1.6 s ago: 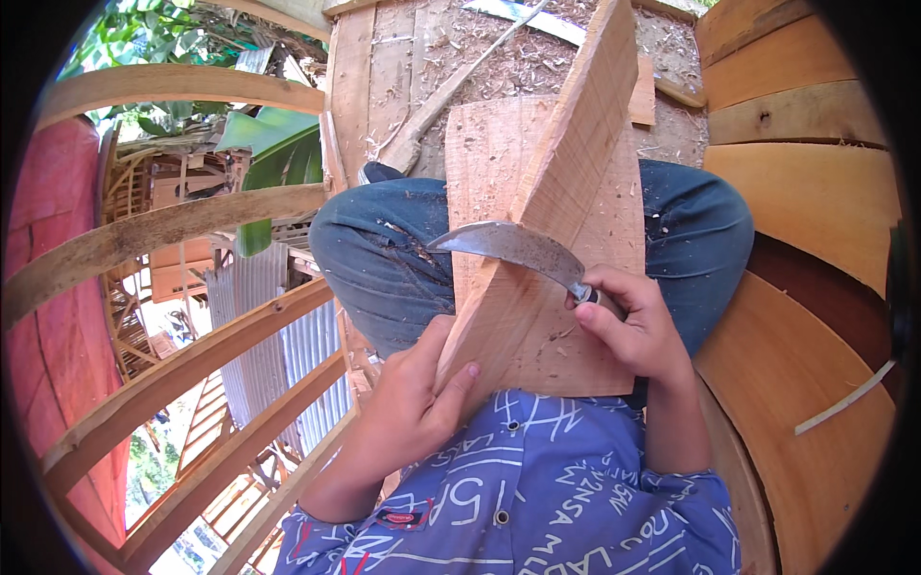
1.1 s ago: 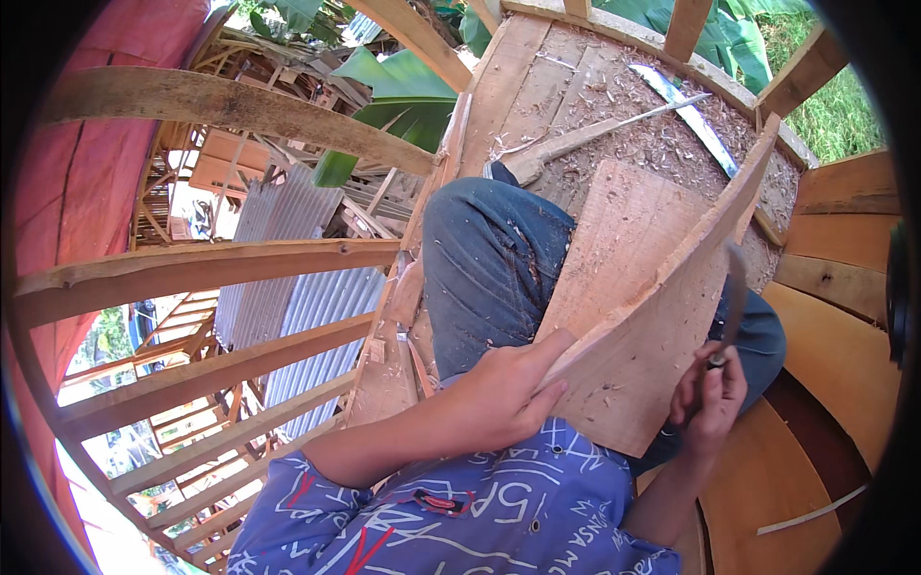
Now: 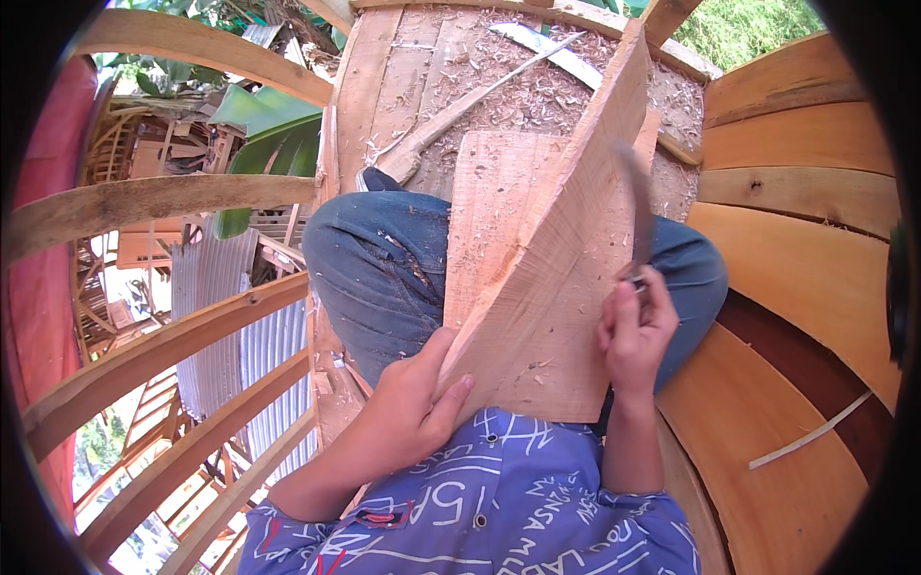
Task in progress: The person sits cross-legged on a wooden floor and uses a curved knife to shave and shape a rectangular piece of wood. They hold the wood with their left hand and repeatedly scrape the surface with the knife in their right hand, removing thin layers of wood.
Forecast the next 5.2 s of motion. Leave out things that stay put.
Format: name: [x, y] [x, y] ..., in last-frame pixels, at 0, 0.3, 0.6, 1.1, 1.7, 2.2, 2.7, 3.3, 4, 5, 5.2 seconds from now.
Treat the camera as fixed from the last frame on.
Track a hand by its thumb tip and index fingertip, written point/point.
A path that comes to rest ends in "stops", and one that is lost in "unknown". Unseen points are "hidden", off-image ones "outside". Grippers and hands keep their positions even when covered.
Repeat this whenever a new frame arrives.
curved knife: [642, 230] [718, 223] [547, 279] [548, 284] [540, 279] [537, 287] [514, 298] [536, 285] [572, 274] [531, 283] [532, 284]
right hand: [629, 283]/[629, 265] [691, 287]/[687, 264] [570, 336]/[553, 328] [592, 311]/[585, 302] [564, 331]/[547, 336] [562, 335]/[547, 335] [547, 345]/[534, 343] [562, 343]/[548, 345] [596, 334]/[576, 337] [562, 341]/[540, 350] [562, 341]/[540, 350]

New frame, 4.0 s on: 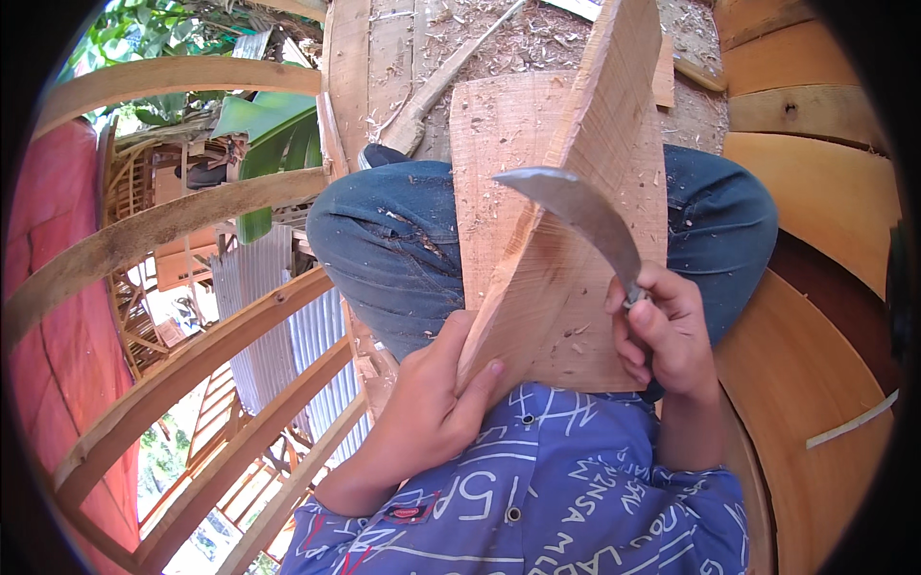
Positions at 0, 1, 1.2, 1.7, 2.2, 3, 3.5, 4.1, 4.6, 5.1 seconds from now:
curved knife: [600, 226] [553, 242] [554, 242] [559, 245] [561, 247] [538, 241] [659, 169] [722, 161] [737, 147] [651, 189]
long wooden plank with knot: [568, 194] [575, 192] [572, 190] [566, 189] [564, 192] [544, 184] [566, 197] [563, 196] [588, 187] [545, 180]
left hand: [497, 365]/[490, 317] [498, 366]/[491, 324] [497, 366]/[488, 324] [495, 365]/[488, 318] [497, 368]/[489, 319] [492, 364]/[479, 316] [499, 372]/[491, 318] [495, 366]/[488, 313] [508, 361]/[496, 309] [445, 375]/[446, 315]
right hand: [634, 296]/[613, 300] [595, 308]/[572, 319] [595, 307]/[572, 319] [599, 313]/[579, 326] [602, 316]/[584, 324] [576, 311]/[561, 303] [660, 259]/[647, 250] [706, 238]/[690, 231] [722, 210]/[719, 199] [638, 245]/[636, 251]

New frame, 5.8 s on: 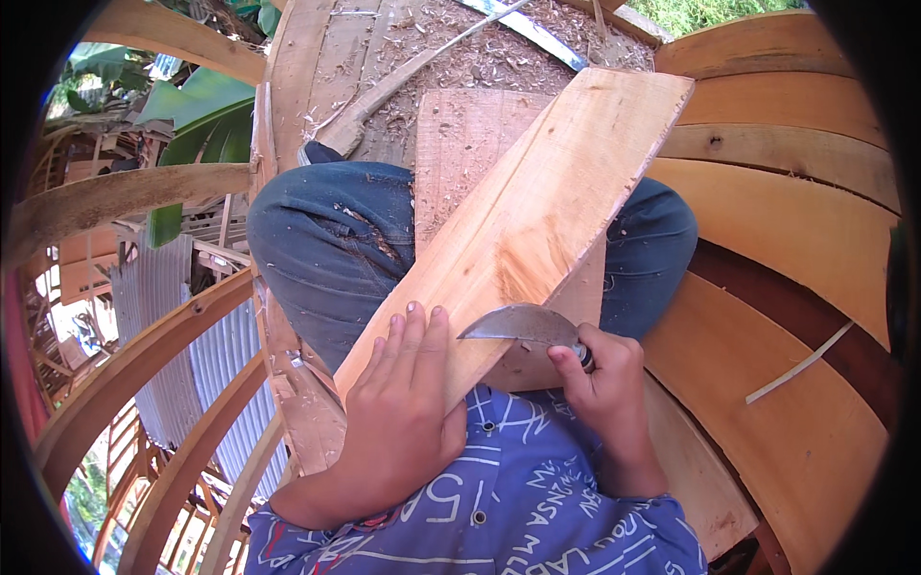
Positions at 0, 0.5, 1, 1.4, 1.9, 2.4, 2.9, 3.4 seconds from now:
curved knife: [540, 326] [690, 279] [701, 262] [611, 276] [605, 293] [612, 270] [604, 266] [647, 232]
long wooden plank with knot: [521, 230] [511, 240] [520, 242] [511, 247] [509, 246] [507, 245] [508, 243] [506, 233]
left hand: [439, 395]/[436, 314] [442, 393]/[440, 310] [445, 390]/[440, 306] [460, 390]/[448, 305] unknown
right hand: [544, 346]/[581, 357] [668, 305]/[676, 341] [674, 288]/[690, 324] [604, 300]/[642, 329] [592, 317]/[635, 344] [608, 296]/[640, 322] [611, 326]/[618, 333] [640, 328]/[640, 301]

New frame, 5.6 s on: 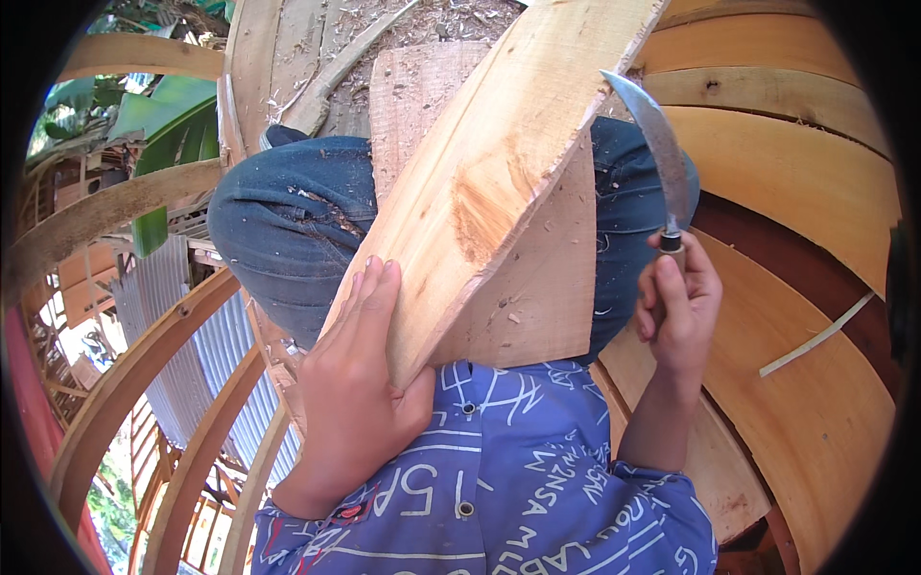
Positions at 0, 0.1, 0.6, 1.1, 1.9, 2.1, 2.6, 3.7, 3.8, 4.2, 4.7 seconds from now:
curved knife: [666, 165] [645, 144] [631, 143] [638, 184] [464, 225] [606, 87] [581, 104] [493, 233] [576, 107] [535, 241] [481, 304]
long wooden plank with knot: [486, 180] [489, 181] [483, 190] [490, 133] [471, 151] [494, 160] [497, 164] [505, 159] [508, 168] [515, 175] [503, 181]
left hand: [414, 367]/[390, 267] [428, 365]/[401, 267] [397, 314]/[354, 254] [382, 322]/[348, 318] [418, 363]/[392, 345] [428, 375]/[403, 360] [443, 377]/[418, 361] [445, 365]/[423, 347] [448, 371]/[427, 353] [455, 390]/[439, 325] [439, 417]/[433, 333]
right hand: [664, 252]/[653, 239] [608, 233]/[612, 214] [536, 231]/[575, 202] [585, 219]/[602, 213] [488, 228]/[533, 236] [595, 136]/[613, 176] [574, 160]/[604, 192] [519, 220]/[577, 230] [584, 151]/[615, 188] [547, 264]/[582, 268] [491, 324]/[558, 303]

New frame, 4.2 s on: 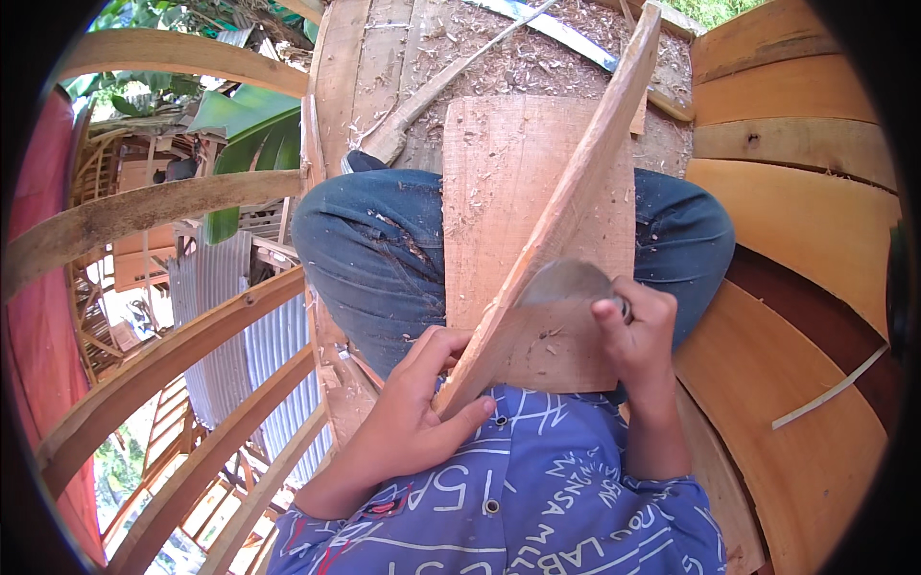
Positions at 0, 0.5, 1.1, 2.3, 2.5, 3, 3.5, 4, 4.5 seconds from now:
curved knife: [576, 282] [523, 332] [528, 369] [710, 177] [636, 240] [716, 151] [577, 229] [533, 262] [570, 206]
long wooden plank with knot: [561, 223] [552, 227] [569, 239] [567, 243] [552, 233] [558, 239] [552, 228] [546, 221] [548, 210]
left hand: [489, 400]/[484, 343] [471, 423]/[479, 351] [483, 430]/[497, 351] [493, 436]/[504, 347] [485, 428]/[489, 343] [482, 431]/[490, 346] [481, 430]/[486, 345] [470, 430]/[474, 344] [473, 427]/[474, 343]
right hand: [582, 301]/[616, 310] [529, 350]/[592, 339] [544, 380]/[598, 367] [697, 209]/[705, 260] [639, 264]/[671, 295] [688, 177]/[701, 235] [601, 226]/[647, 248] [550, 280]/[610, 287] [603, 218]/[642, 247]

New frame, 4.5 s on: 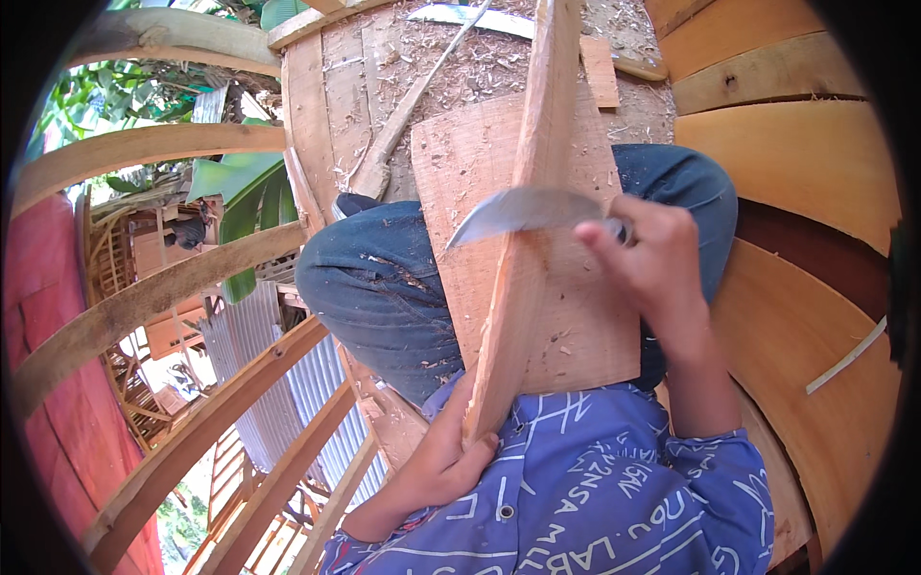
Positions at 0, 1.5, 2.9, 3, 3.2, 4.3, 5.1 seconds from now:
curved knife: [544, 208] [555, 114] [556, 144] [544, 161] [539, 187] [600, 41] [527, 137]
long wooden plank with knot: [527, 216] [525, 206] [528, 201] [526, 205] [532, 202] [516, 224] [426, 216]
left hand: [495, 441]/[483, 361] [493, 447]/[479, 362] [493, 434]/[473, 353] [494, 435]/[474, 355] [499, 439]/[479, 354] [459, 443]/[451, 345] [412, 418]/[370, 314]
right hand: [577, 215]/[632, 230] [561, 139]/[613, 150] [571, 154]/[609, 172] [556, 182]/[597, 189] [548, 199]/[584, 187] [624, 71]/[627, 124] [545, 160]/[577, 175]

